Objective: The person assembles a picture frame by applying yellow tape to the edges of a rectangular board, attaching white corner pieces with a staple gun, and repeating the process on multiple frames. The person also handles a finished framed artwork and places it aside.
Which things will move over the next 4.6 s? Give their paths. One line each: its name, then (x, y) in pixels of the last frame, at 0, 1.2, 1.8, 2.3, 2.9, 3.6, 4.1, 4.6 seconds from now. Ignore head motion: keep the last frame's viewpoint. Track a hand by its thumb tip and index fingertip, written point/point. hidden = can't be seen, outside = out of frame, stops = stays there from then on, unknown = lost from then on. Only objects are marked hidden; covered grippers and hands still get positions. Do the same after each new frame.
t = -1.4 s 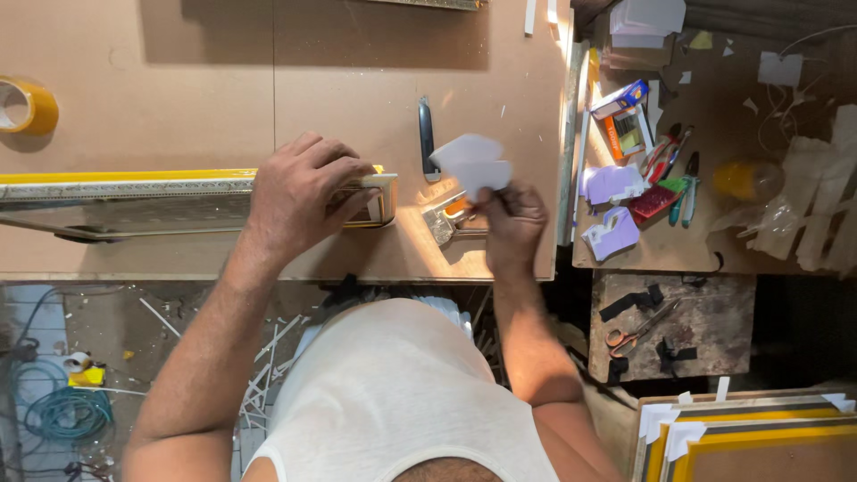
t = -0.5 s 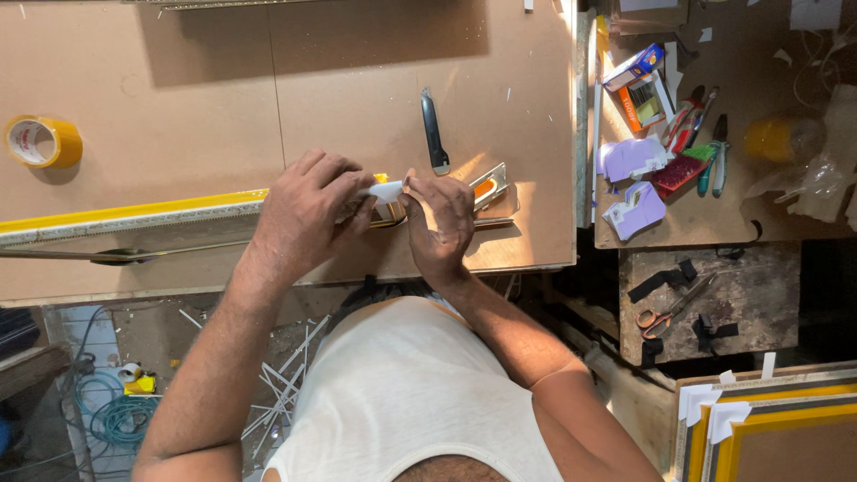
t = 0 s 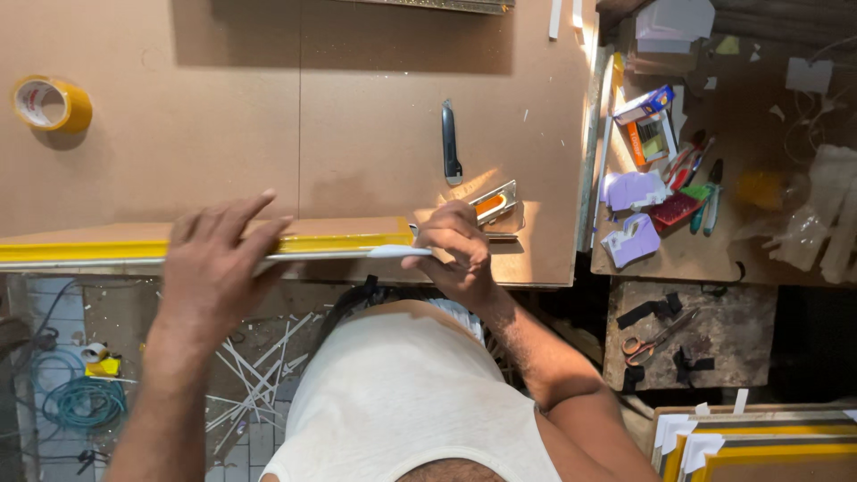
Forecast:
picture frame with yellow-taped back and white corners: (147, 248) (189, 242) (181, 251) (189, 247) (161, 353) (199, 353) (287, 354) outside
white paper corner piece: (395, 250) (387, 224) (387, 224) (387, 224) hidden hidden hidden hidden
white paper corner piece: (633, 190) (633, 190) (633, 190) (633, 190) (633, 190) (634, 193) (601, 116) (339, 136)
metal staple gun with orange grip: (490, 210) (446, 228) (406, 244) (448, 222) (493, 230) stops
left hand: (288, 263)/(281, 221) (376, 238)/(370, 218) (367, 243)/(361, 222) (156, 258)/(92, 256) (110, 429)/(97, 416) unknown
right hand: (397, 266)/(414, 248) (427, 250)/(435, 218) (375, 246)/(394, 245) (369, 253)/(380, 224) (347, 247)/(324, 221) (658, 203)/(670, 198) (645, 153)/(655, 152) (419, 235)/(442, 207)

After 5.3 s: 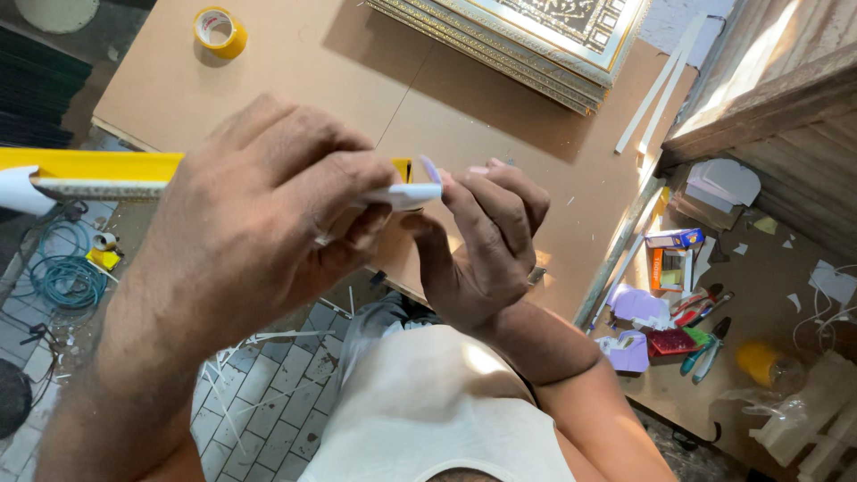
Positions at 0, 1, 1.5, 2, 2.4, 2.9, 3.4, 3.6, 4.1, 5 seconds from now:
picture frame with yellow-taped back and white corners: (141, 177) (280, 172) (273, 169) (268, 178) (268, 180) (266, 182) (263, 194) (260, 200) (267, 197) (258, 94)
white paper corner piece: (408, 193) (427, 238) (430, 250) (430, 250) (430, 250) (430, 250) (430, 250) (430, 250) (430, 252) hidden
metal staple gun with orange grip: (534, 276) (534, 276) (474, 252) (440, 255) (440, 256) (439, 257) (435, 266) (437, 268) (476, 266) (465, 274)
left hand: (385, 226)/(379, 179) (371, 267)/(390, 229) (401, 239)/(393, 219) (389, 242)/(386, 223) (387, 244)/(383, 225) (383, 244)/(381, 225) (387, 260)/(383, 241) (386, 266)/(382, 243) (255, 239)/(268, 245) (299, 204)/(314, 201)
right hand: (401, 218)/(440, 187) (413, 257)/(403, 243) (433, 264)/(445, 235) (408, 253)/(422, 253) (401, 255)/(418, 254) (398, 256)/(412, 255) (388, 267)/(405, 270) (389, 270)/(405, 272) (395, 282)/(412, 255) (327, 197)/(340, 201)

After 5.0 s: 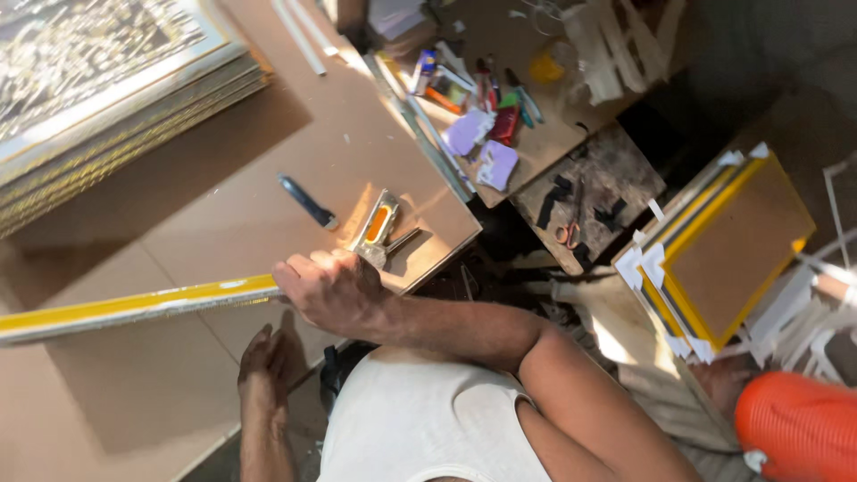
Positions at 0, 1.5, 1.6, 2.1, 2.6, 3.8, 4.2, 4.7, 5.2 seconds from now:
picture frame with yellow-taped back and white corners: (147, 305) (810, 276) (809, 276) (824, 260) hidden hidden hidden hidden hidden
yellow tape roll: hidden hidden hidden hidden (108, 408) (127, 323) (216, 335) (313, 403) (352, 422)
gold calligraphy picture frame with gray-edged back: (87, 60) (87, 60) (87, 60) (87, 60) (87, 60) (87, 60) (87, 60) (105, 75) (145, 137)
left hand: (266, 340)/(269, 328) (745, 271)/(726, 267) (740, 271)/(721, 267) (689, 268)/(668, 241) (347, 293)/(319, 289) (158, 332)/(131, 307) (219, 330)/(219, 316) (298, 393)/(308, 391) (333, 412)/(343, 408)
right hand: (288, 290)/(299, 278) (798, 340)/(787, 339) (797, 340)/(788, 340) (793, 318)/(826, 321) (575, 212)/(583, 201) (151, 310)/(137, 295) (204, 262)/(196, 245) (245, 24)/(264, 23) (263, 128)/(256, 127)

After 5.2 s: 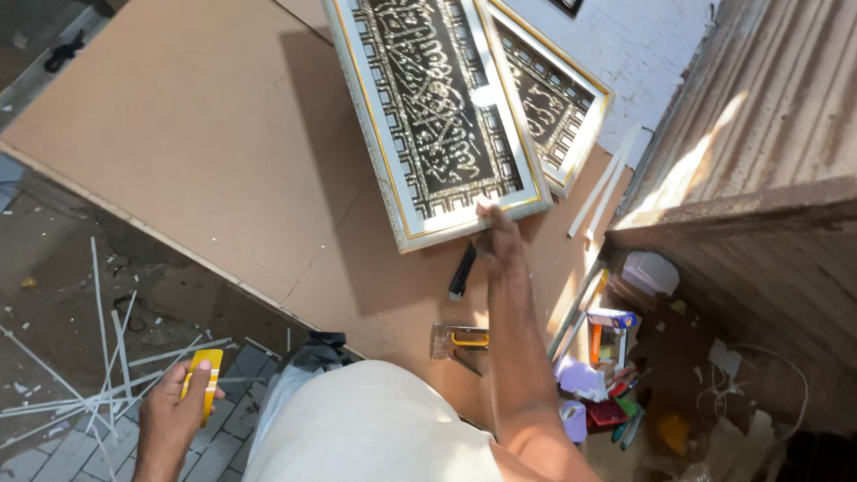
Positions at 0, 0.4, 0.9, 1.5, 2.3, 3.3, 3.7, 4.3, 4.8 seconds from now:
yellow tape roll: (202, 382) (207, 368) (189, 382) (219, 376) (277, 339) (261, 342) (258, 342) (250, 343) (231, 333)
gold calligraphy picture frame with gray-edged back: (428, 100) (324, 135) (209, 220) (208, 207) stops
black utility knife: (463, 270) (463, 270) (463, 270) (463, 270) (463, 270) (463, 270) (463, 270) (463, 270) (341, 280)
left hand: (209, 360)/(217, 366) (203, 350)/(213, 348) (185, 364)/(197, 364) (220, 360)/(229, 359) (288, 337)/(284, 316) (278, 316)/(280, 324) (277, 313)/(277, 328) (270, 310)/(267, 315) (247, 301)/(246, 306)
right hand: (479, 193)/(477, 186) (399, 221)/(401, 211) (304, 286)/(264, 275) (298, 368)/(300, 353) (313, 300)/(319, 297) (337, 223)/(341, 219) (333, 231)/(336, 203) (394, 222)/(417, 193) (306, 296)/(308, 280)

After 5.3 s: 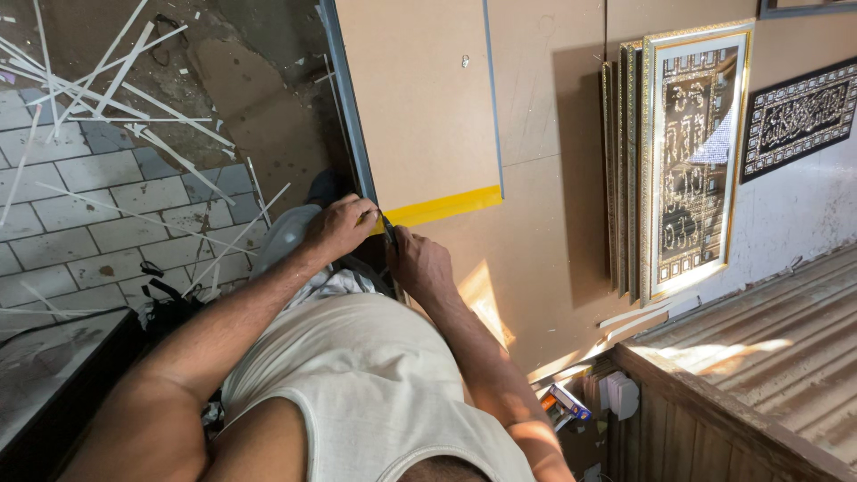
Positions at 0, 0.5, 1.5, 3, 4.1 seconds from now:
yellow tape roll: (364, 222) (364, 227) (401, 184) (455, 237) outside
black utility knife: (390, 232) (410, 248) (465, 181) stops
left hand: (389, 201)/(388, 199) (388, 202)/(385, 200) (433, 221)/(443, 192) (463, 249)/(474, 231) outside
right hand: (387, 243)/(397, 237) (411, 254)/(421, 254) (471, 201)/(455, 178) (447, 279)/(494, 272) (444, 253)/(446, 256)

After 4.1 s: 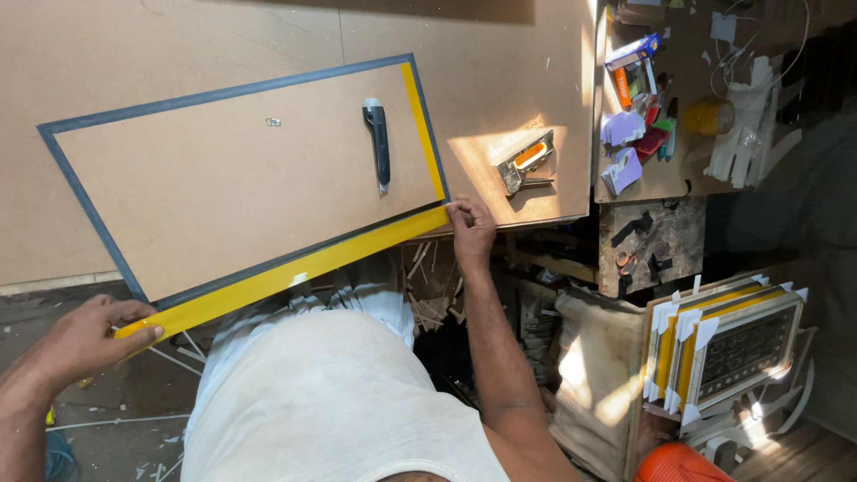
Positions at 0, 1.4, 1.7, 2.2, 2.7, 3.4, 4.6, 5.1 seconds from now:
yellow tape roll: (131, 333) (113, 326) (109, 324) (106, 326) (109, 323) (104, 331) (3, 368) (48, 299)
black utility knife: (378, 145) (378, 145) (378, 145) (378, 145) (378, 145) (196, 256) (224, 187) (224, 187)
left hand: (166, 330)/(153, 316) (149, 300)/(146, 305) (146, 298)/(143, 305) (142, 301)/(139, 304) (141, 303)/(139, 302) (134, 308)/(127, 297) (50, 346)/(13, 326) (143, 317)/(103, 284)
right hand: (446, 194)/(450, 191) (425, 182)/(431, 181) (423, 183)/(435, 180) (177, 356)/(136, 304) (398, 226)/(432, 170) (165, 291)/(147, 251) (112, 317)/(53, 308) (202, 285)/(150, 283)

